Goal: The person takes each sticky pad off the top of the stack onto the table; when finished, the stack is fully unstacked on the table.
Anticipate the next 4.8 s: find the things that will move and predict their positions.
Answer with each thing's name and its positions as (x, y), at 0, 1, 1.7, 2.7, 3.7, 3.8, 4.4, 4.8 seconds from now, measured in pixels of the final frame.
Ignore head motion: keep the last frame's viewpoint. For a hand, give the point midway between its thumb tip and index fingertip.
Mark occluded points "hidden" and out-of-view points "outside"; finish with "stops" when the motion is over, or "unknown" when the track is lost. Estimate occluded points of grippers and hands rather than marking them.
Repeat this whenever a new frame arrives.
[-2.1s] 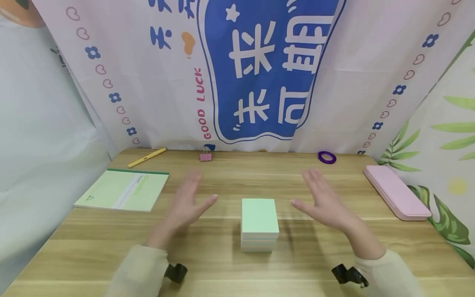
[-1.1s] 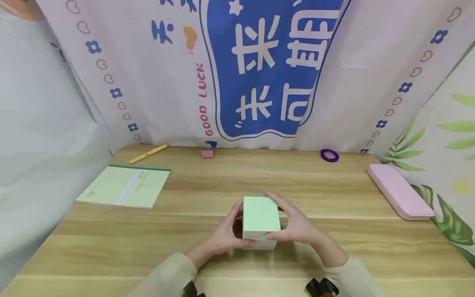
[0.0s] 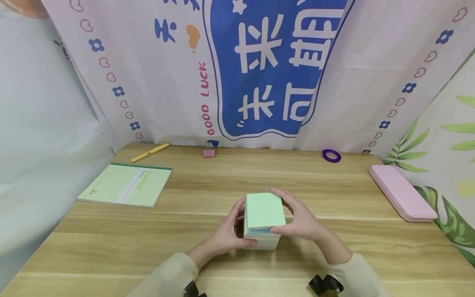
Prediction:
green sticky note pad: (265, 210) (261, 154) (249, 168) stops
blue sticky note pad: (259, 230) (259, 230) (259, 230) (259, 230) (267, 215) (268, 215) (287, 207) (292, 182)
right hand: (263, 208) (259, 153) (247, 166) (254, 175) (262, 215) (265, 216) (284, 208) (290, 184)

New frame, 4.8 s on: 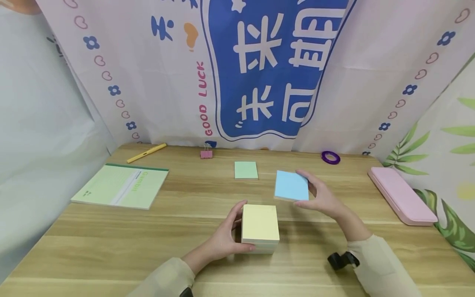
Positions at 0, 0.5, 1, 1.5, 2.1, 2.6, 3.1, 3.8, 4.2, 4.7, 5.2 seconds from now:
blue sticky note pad: (292, 186) (282, 173) (276, 171) stops
yellow sticky note pad: (260, 223) (260, 223) (260, 223) (260, 223) (260, 223) (260, 223) (261, 222) (275, 220) (293, 200) (310, 174) (306, 172)
right hand: (289, 186) (280, 172) (272, 171) (276, 170) (277, 168) (266, 207) (261, 221) (271, 219) (294, 200) (310, 173) (306, 172)

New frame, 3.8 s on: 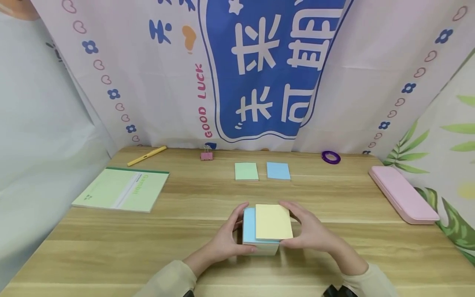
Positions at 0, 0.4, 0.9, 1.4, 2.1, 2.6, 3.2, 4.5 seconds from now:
yellow sticky note pad: (274, 222) (293, 202) (310, 175) stops
blue sticky note pad: (251, 225) (251, 225) (251, 225) (251, 225) (251, 225) (251, 225) (259, 224) (266, 222)
right hand: (271, 220) (294, 201) (310, 174) (306, 172) (310, 170) (280, 190) (259, 223) (266, 220)

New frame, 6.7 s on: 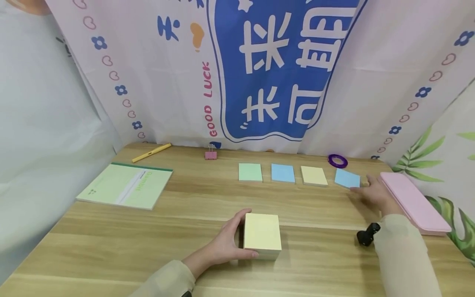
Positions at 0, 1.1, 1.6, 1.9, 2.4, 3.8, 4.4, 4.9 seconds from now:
yellow sticky note pad: (263, 232) (263, 232) (263, 232) (263, 232) (273, 231) (254, 197) stops

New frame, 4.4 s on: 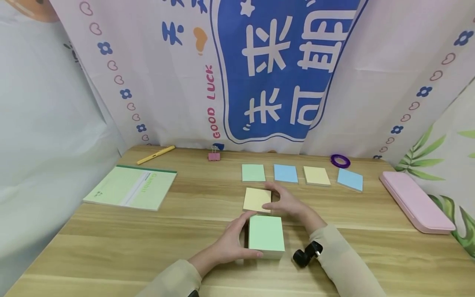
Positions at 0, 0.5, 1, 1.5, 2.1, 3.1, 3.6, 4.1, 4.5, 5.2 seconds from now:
green sticky note pad: (266, 233) (266, 233) (266, 233) (266, 234) (282, 231) (293, 198) (288, 200) stops
right hand: (257, 193) (267, 194) (267, 223) (264, 231) (278, 230) (290, 197) (285, 199) (285, 197) (278, 213) (264, 232)

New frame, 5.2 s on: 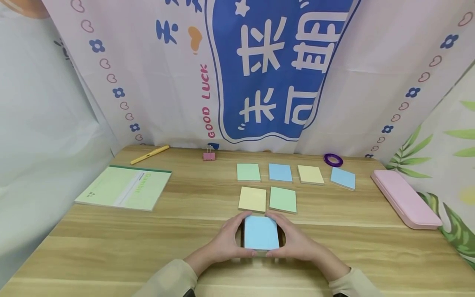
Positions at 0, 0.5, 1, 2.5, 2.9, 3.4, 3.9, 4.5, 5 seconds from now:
blue sticky note pad: (261, 233) (275, 229) (302, 206) (322, 202) stops
green sticky note pad: hidden (259, 236) (259, 236) (259, 236) (259, 236) (259, 236) (263, 235) (281, 234) (331, 212)
right hand: (259, 231) (272, 228) (300, 206) (314, 198) (282, 212) (261, 232) (263, 233) (280, 231) (330, 213)

